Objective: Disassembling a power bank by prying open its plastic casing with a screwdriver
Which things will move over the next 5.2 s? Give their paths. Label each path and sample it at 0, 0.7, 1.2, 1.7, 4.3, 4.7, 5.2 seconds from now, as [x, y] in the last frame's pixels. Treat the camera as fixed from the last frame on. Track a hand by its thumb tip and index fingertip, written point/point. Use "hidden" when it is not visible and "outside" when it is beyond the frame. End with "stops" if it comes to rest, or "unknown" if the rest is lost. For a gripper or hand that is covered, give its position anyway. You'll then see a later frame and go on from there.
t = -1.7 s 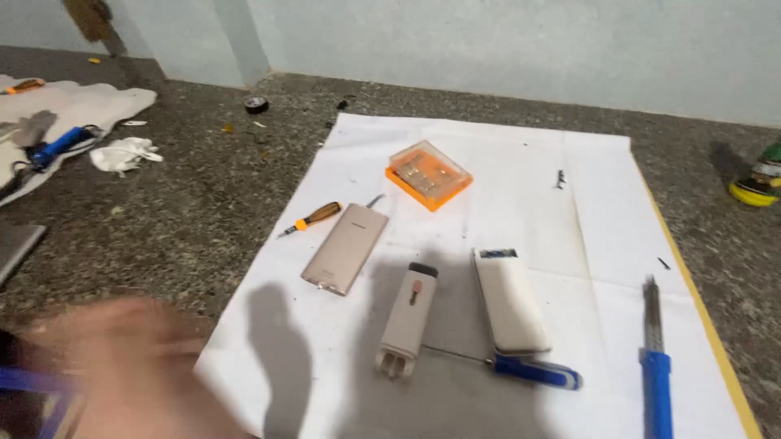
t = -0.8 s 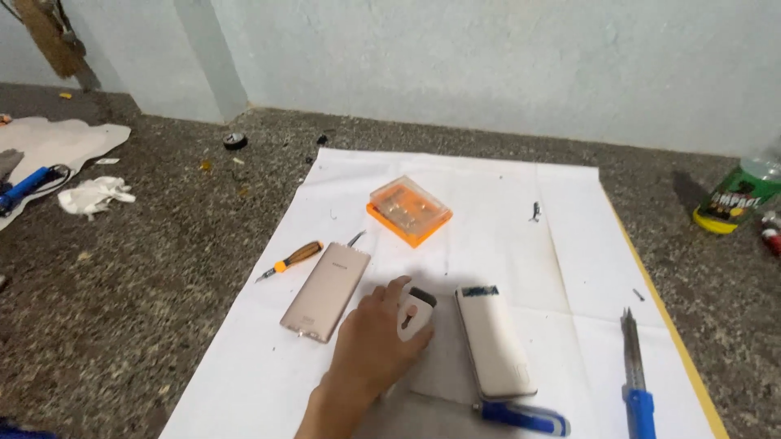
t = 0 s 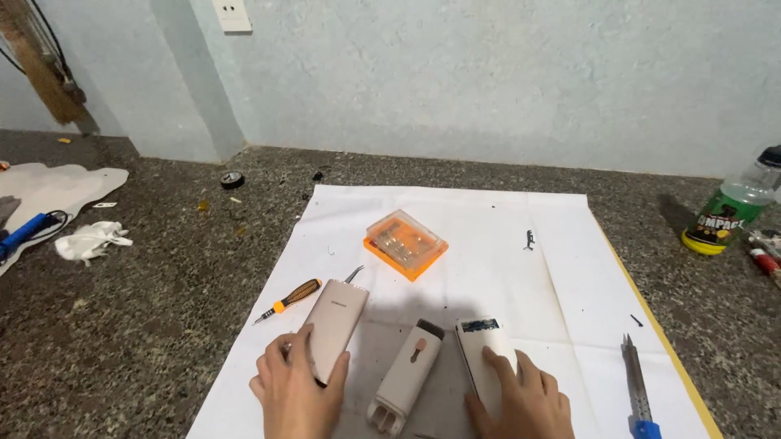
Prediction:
rose-gold power bank: [333, 327] [308, 362] [310, 385] [335, 389] [455, 343] [455, 346] [449, 351]
white power bank: [491, 368] [469, 335] [323, 326] [322, 336] stops
blue-handled screwdriver: outside outside outside outside outside outside [516, 409]
left hand: [344, 356]/[309, 326] [302, 388]/[310, 389] [313, 438]/[300, 400] outside/[327, 412] [495, 415]/[508, 376] [491, 419]/[503, 392] [506, 419]/[505, 390]
right hand: [466, 399]/[490, 349] [459, 358]/[469, 328] [326, 357]/[326, 317] [460, 432]/[472, 395] outside [537, 432]/[545, 391] [507, 413]/[498, 370]

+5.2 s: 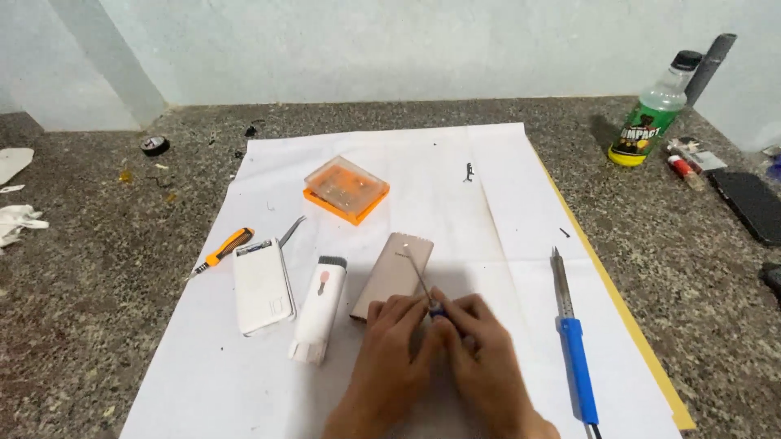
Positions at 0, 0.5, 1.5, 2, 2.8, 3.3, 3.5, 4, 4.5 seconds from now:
blue-handled screwdriver: [437, 312] [446, 326] [485, 342] [433, 328] [423, 342] [452, 342] [459, 342] [386, 337] [386, 318]
left hand: [437, 326]/[438, 303] [446, 338]/[463, 289] [485, 360]/[463, 369] [438, 345]/[429, 337] [435, 351]/[415, 349] [456, 359]/[431, 369] [459, 367]/[435, 373] [387, 354]/[389, 336] [381, 334]/[393, 309]
right hand: [441, 323]/[432, 287] [469, 292]/[447, 304] [504, 292]/[528, 288] [468, 263]/[439, 260] [464, 286]/[436, 300] [487, 278]/[483, 305] [501, 276]/[489, 297] [422, 298]/[399, 281] [451, 331]/[427, 316]

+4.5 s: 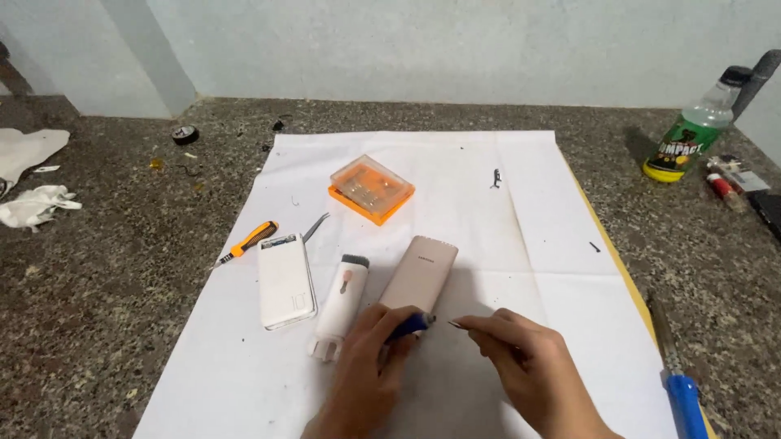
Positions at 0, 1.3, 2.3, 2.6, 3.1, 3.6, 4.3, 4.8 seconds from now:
blue-handled screwdriver: [412, 323] [430, 335] [426, 321] [426, 321] [412, 316] [416, 326] [416, 337] [417, 332]
blue soldering iron: [682, 389] [682, 389] [682, 389] [682, 389] [585, 320] [524, 291] stops
left hand: [407, 339]/[419, 314] [427, 351]/[431, 335] [425, 339]/[435, 334] [424, 339]/[438, 326] [413, 332]/[425, 330] [420, 332]/[422, 351] [428, 339]/[427, 360] [430, 334]/[443, 341]
right hand: [479, 341]/[454, 324] [526, 274]/[485, 278] [469, 240]/[448, 266] [643, 375]/[705, 363] [588, 334]/[600, 319] [487, 284]/[469, 265] [451, 259]/[461, 312] [444, 274]/[460, 311]

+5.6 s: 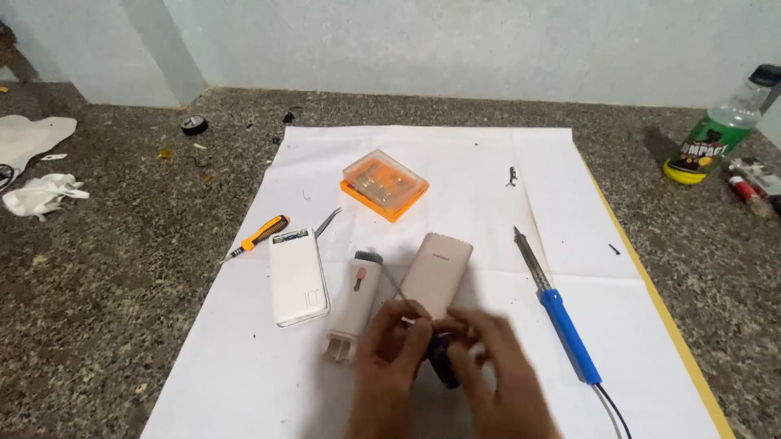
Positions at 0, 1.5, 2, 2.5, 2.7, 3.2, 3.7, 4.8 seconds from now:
rose-gold power bank: [433, 277] [433, 277] [433, 277] [433, 277] [433, 277] [433, 277] [433, 277] [436, 296]
blue-handled screwdriver: [427, 332] [541, 295] [499, 283] [525, 285] [532, 288] [505, 280] [552, 311] [528, 334]
right hand: [453, 345]/[448, 304] [546, 269]/[560, 306] [499, 236]/[510, 284] [529, 256]/[543, 290] [532, 257]/[549, 294] [507, 251]/[518, 292] [583, 266]/[555, 311] [531, 355]/[540, 334]

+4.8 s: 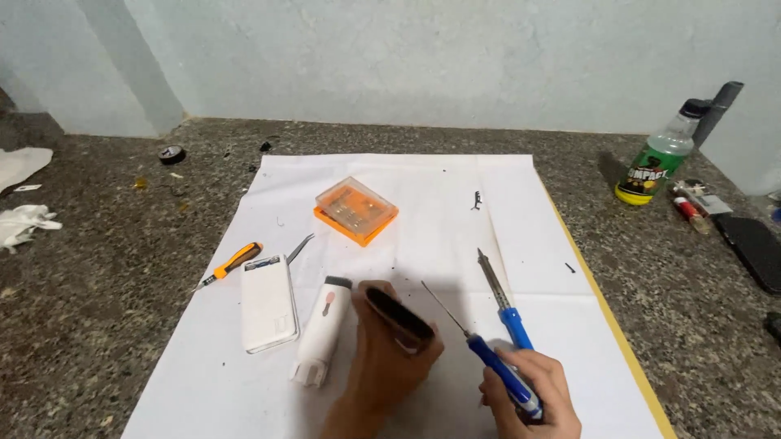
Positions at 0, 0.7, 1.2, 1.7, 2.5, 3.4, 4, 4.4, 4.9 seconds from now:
rose-gold power bank: [398, 317] [406, 409] [410, 393] [431, 404] [423, 361] [424, 369] [427, 366] [426, 360] [424, 361]
blue-handled screwdriver: [483, 351] [579, 367] outside [498, 424] [588, 305] [542, 291] [501, 261] [503, 258] [513, 263]
left hand: [434, 332]/[393, 299] [446, 396]/[394, 373] [363, 319]/[397, 357] [387, 422]/[381, 418] [469, 357]/[464, 336] [466, 364]/[464, 355] [470, 361]/[465, 352] stops
right hand: [486, 371]/[494, 351] [608, 365]/[597, 333] [514, 398]/[519, 401] [451, 416]/[441, 383] [697, 262]/[654, 265] [623, 213]/[588, 291] [568, 169]/[517, 214] [517, 166]/[488, 203] [577, 154]/[536, 225]

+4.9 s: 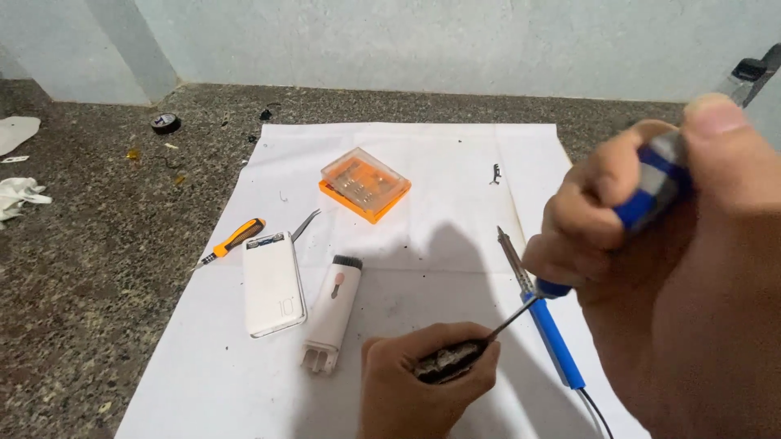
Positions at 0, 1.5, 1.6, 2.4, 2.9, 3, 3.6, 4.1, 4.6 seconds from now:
blue-handled screwdriver: [583, 255] [576, 280] [575, 264] [539, 284] [604, 300] [630, 293] [643, 273] [588, 270] [586, 267]
right hand: [698, 103]/[619, 205] [630, 126]/[589, 184] [611, 125]/[589, 198] [616, 149]/[589, 207] [599, 166]/[539, 177] [630, 170]/[619, 192] outside/[715, 191] [726, 100]/[650, 224] [643, 144]/[625, 212]

